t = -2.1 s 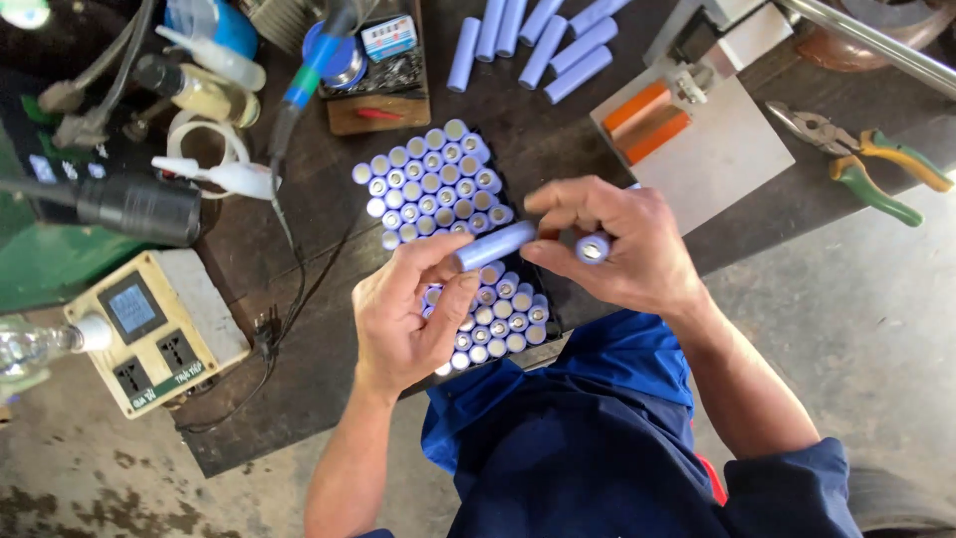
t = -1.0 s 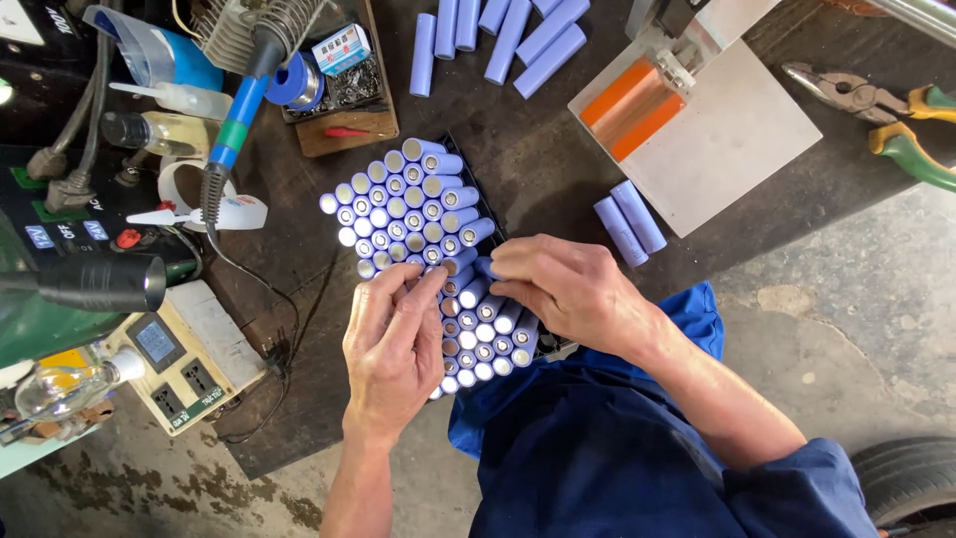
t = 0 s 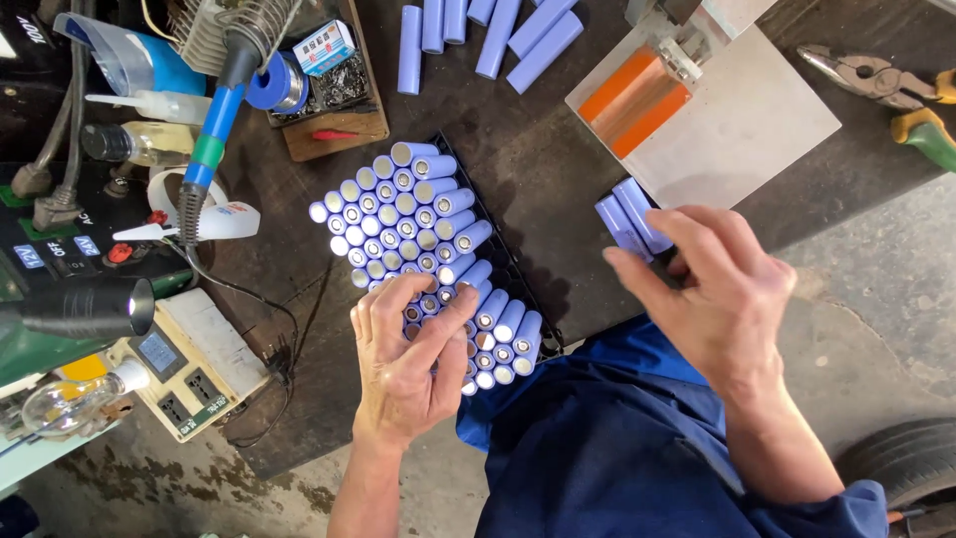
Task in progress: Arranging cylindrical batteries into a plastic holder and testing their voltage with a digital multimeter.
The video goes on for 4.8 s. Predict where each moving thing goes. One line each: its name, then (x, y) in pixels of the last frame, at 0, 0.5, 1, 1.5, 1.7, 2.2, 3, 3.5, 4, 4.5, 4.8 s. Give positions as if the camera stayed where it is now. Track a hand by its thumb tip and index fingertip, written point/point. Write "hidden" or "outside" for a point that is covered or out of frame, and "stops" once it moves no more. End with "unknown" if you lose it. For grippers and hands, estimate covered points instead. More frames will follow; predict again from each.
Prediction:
purple cylindrical battery: (621, 229) (598, 231) (589, 232) (572, 264) (535, 311) (422, 306) (385, 301) (400, 297) (443, 287) (434, 279) (400, 288)
purple cylindrical battery: (642, 215) (612, 198) (594, 210) (603, 305) (566, 345) (600, 300) (591, 258) (586, 253) (588, 248) (578, 250) (574, 253)
left hand: (447, 318)/(475, 297) (395, 339)/(402, 325) (405, 329)/(408, 320) (423, 345)/(424, 331) (504, 355)/(500, 300) (409, 328)/(382, 292) (388, 330)/(371, 281) (416, 315)/(388, 275) (448, 299)/(421, 288) (438, 291)/(411, 271) (402, 298)/(360, 275)
right hand: (614, 247)/(649, 225) (630, 238)/(616, 225) (623, 239)/(612, 180) (560, 285)/(555, 273) (532, 334)/(511, 300) (547, 282)/(529, 250) (570, 264)/(553, 235) (566, 264)/(555, 223) (563, 266)/(569, 207) (559, 262)/(577, 230) (559, 263)/(577, 234)

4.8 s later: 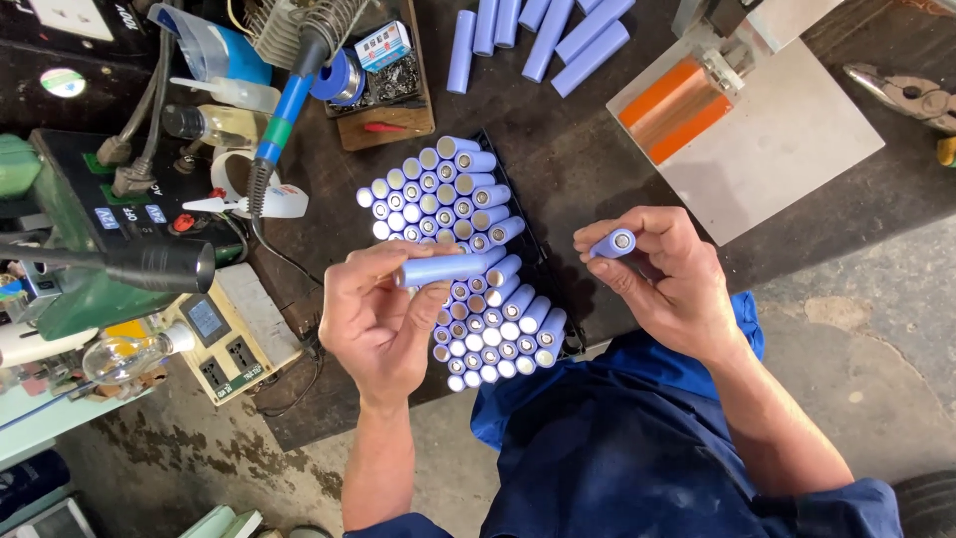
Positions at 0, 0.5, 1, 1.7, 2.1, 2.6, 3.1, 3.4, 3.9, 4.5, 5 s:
purple cylindrical battery: (444, 269) (495, 257) (504, 267) (501, 275) hidden hidden hidden hidden hidden hidden hidden
purple cylindrical battery: (614, 244) (610, 242) (608, 245) (591, 256) (563, 262) (515, 268) hidden hidden hidden hidden hidden
left hand: (442, 281)/(406, 256) (502, 272)/(497, 265) (453, 279)/(496, 256) (508, 275)/(485, 282) (502, 275)/(483, 289) (474, 285)/(473, 290) (440, 321)/(436, 316) (439, 318)/(422, 316) (435, 315)/(426, 308) (439, 317)/(429, 310) (440, 323)/(427, 315)
right hand: (593, 262)/(613, 235) (592, 263)/(609, 234) (592, 263)/(605, 233) (574, 271)/(589, 241) (548, 274)/(563, 242) (541, 278)/(511, 267) (531, 291)/(493, 285) (512, 279)/(470, 271) (494, 293)/(482, 287) (471, 287)/(494, 293) (502, 275)/(503, 250)

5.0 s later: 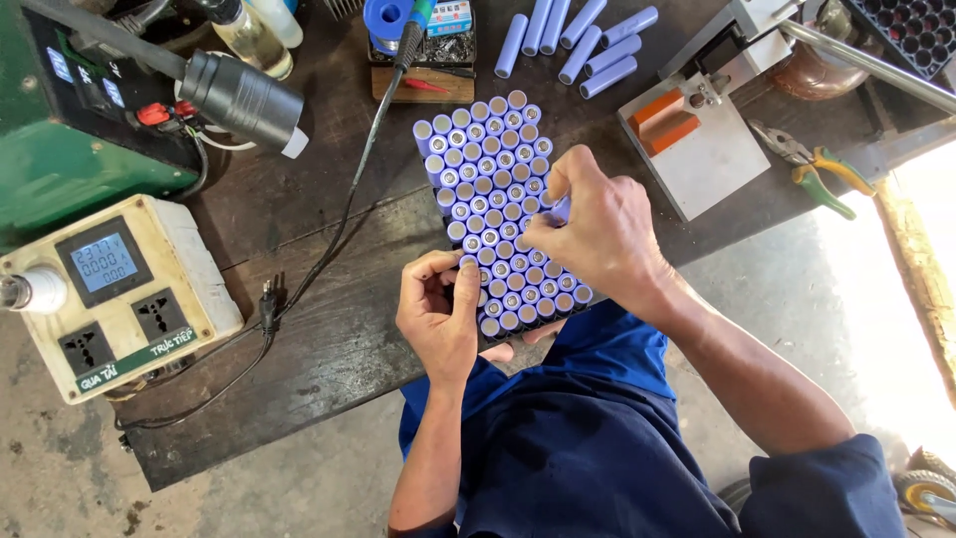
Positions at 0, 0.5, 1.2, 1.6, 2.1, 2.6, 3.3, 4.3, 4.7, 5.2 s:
black plastic holder filled with purple batteries: (500, 217) (500, 217) (500, 217) (500, 217) (500, 217) (500, 217) (450, 204) (426, 202) (431, 201) (423, 198)
purple cylindrical battery: (553, 218) (574, 238) (562, 195) (566, 205) hidden hidden hidden hidden hidden hidden
purple cylindrical battery: hidden (675, 213) (620, 200) (597, 200) (569, 195) (562, 209) hidden hidden hidden hidden
handful of purple batteries: (605, 60) (605, 60) (605, 60) (605, 60) (605, 60) (605, 60) (605, 60) (594, 58) (587, 66) (577, 66)
left hand: (473, 266)/(454, 262) (556, 277)/(551, 235) (540, 220)/(559, 202) (548, 215)/(564, 200) (551, 210)/(566, 208) (522, 273)/(485, 237) (422, 303)/(354, 243) (452, 307)/(318, 271) (456, 307)/(321, 272) (589, 181)/(581, 139)
right hand: (539, 223)/(552, 194) (619, 211)/(619, 198) (622, 192)/(633, 169) (596, 194)/(619, 185) (570, 202)/(572, 191) (591, 214)/(587, 198) (526, 289)/(511, 251) (649, 97)/(624, 70) (617, 98)/(609, 72) (591, 107)/outside

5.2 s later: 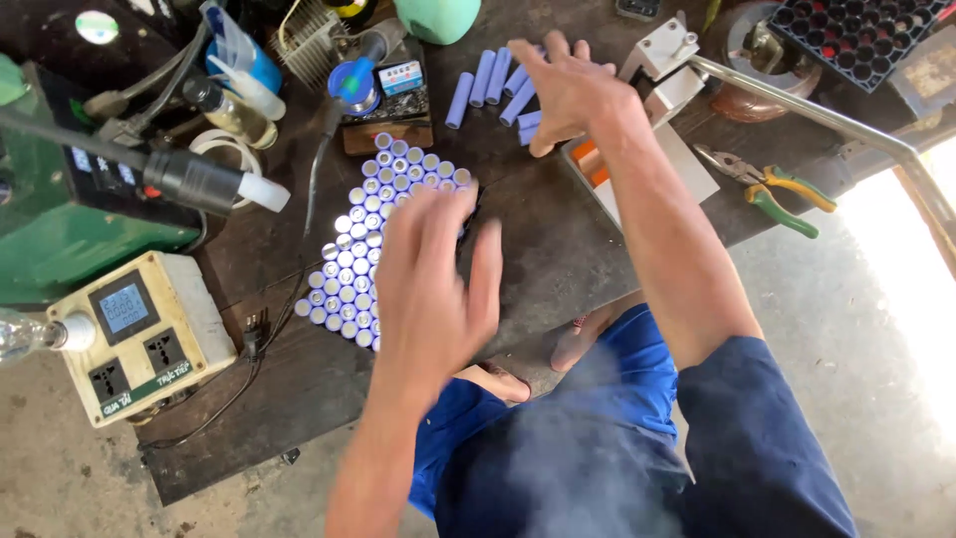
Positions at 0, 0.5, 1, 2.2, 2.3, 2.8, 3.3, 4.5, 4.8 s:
purple cylindrical battery: (459, 100) (459, 100) (459, 100) (459, 100) (459, 100) (459, 100) (459, 100) (438, 84) (451, 107)
handful of purple batteries: (497, 75) (486, 61) (500, 71) (523, 235) (515, 237) (500, 257) (498, 258) (545, 260) (547, 258)
handful of purple batteries: (526, 114) (477, 121) hidden (596, 231) (594, 231) (587, 225) (589, 226) hidden hidden
left hand: (488, 228)/(473, 193) (484, 79)/(488, 40) (493, 85)/(487, 65) (539, 237)/(507, 209) (520, 238)/(496, 218) (503, 257)/(483, 229) (515, 260)/(496, 237) (572, 283)/(531, 224) (575, 279)/(529, 222)
right hand: (542, 149)/(513, 39) (484, 177)/(501, 117) (478, 174)/(491, 134) (566, 265)/(585, 248) (562, 279)/(575, 260) (533, 281)/(551, 268) (537, 251)/(554, 221) (417, 127)/(430, 54) (450, 128)/(437, 68)

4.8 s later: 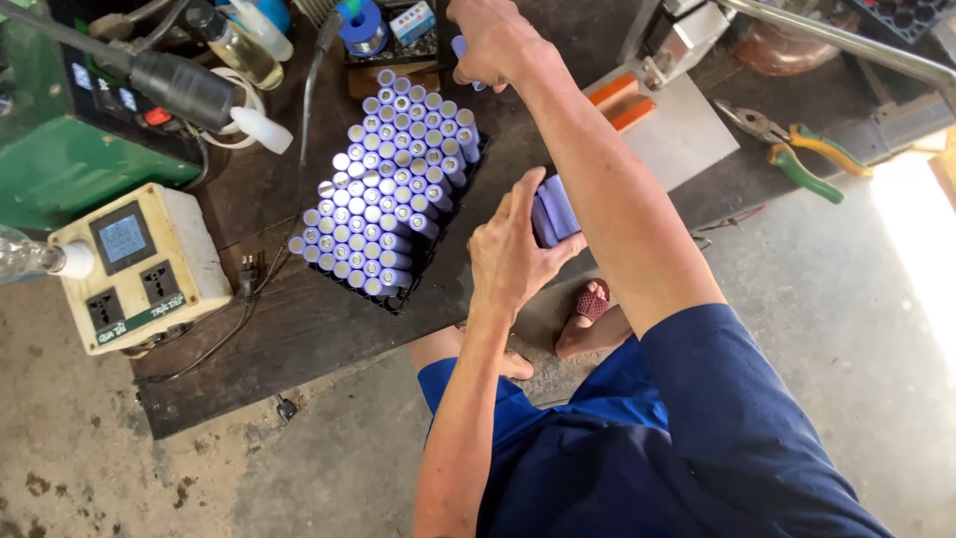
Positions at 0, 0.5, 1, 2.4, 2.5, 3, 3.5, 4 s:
red digital multimeter: hidden hidden hidden (789, 256) (773, 318) (611, 355) (577, 396) (516, 368)
red and black multimeter probes: hidden hidden hidden hidden hidden (738, 343) (633, 408) (610, 404)
purple cylindrical battery: (465, 57) (526, 210) hidden hidden hidden hidden hidden hidden
handful of purple batteries: (554, 212) (571, 221) (589, 229) stops
left hand: (583, 237)/(538, 174) (516, 275)/(478, 220) (511, 267)/(513, 237) (814, 298)/(793, 227) (799, 363)/(768, 282) (618, 399)/(649, 344) (579, 437)/(603, 386) (553, 417)/(516, 340)
right hand: (463, 77)/(451, 12) (520, 240)/(519, 234) (609, 327)/(621, 310) (766, 169)/(780, 164) (761, 183)/(778, 177) (686, 349)/(699, 346) (589, 438)/(614, 395) (624, 419)/(597, 378)

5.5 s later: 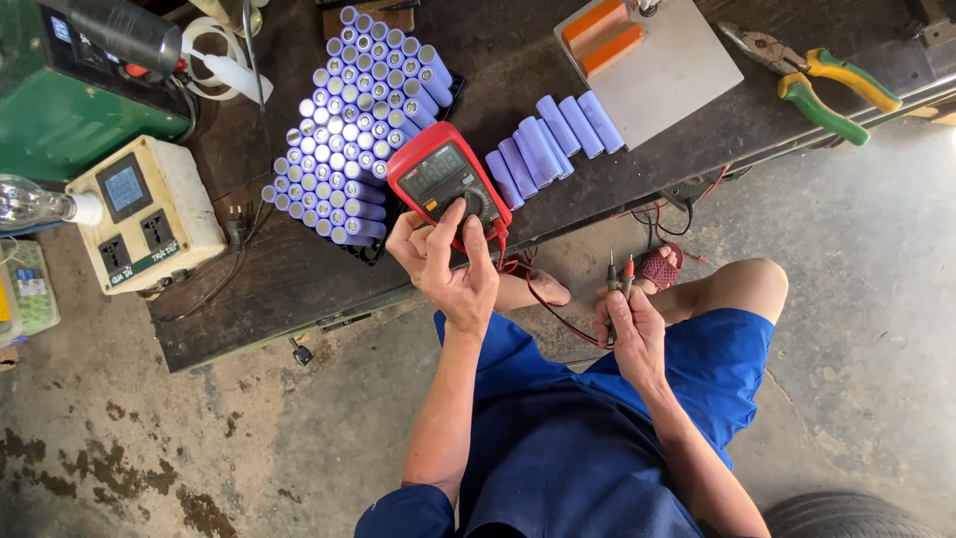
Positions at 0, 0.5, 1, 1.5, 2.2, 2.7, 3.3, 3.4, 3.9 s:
red and black multimeter probes: (620, 290) (614, 296) (625, 302) (618, 305) (605, 290) (619, 317) (589, 326) stops
purple cylindrical battery: hidden hidden hidden hidden (598, 306) (547, 323) (547, 343) (552, 343) (563, 360)
left hand: (473, 214)/(460, 199) (469, 215)/(465, 200) (542, 181)/(560, 156) (550, 170)/(555, 138) (590, 310)/(584, 265) (540, 332)/(523, 328) (552, 347)/(529, 337) (560, 347)/(540, 327) (569, 361)/(565, 331)
right hand: (614, 292)/(597, 299) (609, 299)/(590, 306) (613, 311)/(593, 316) (607, 312)/(592, 310) (605, 303)/(604, 279) (611, 313)/(606, 305) (591, 326)/(583, 311) stops

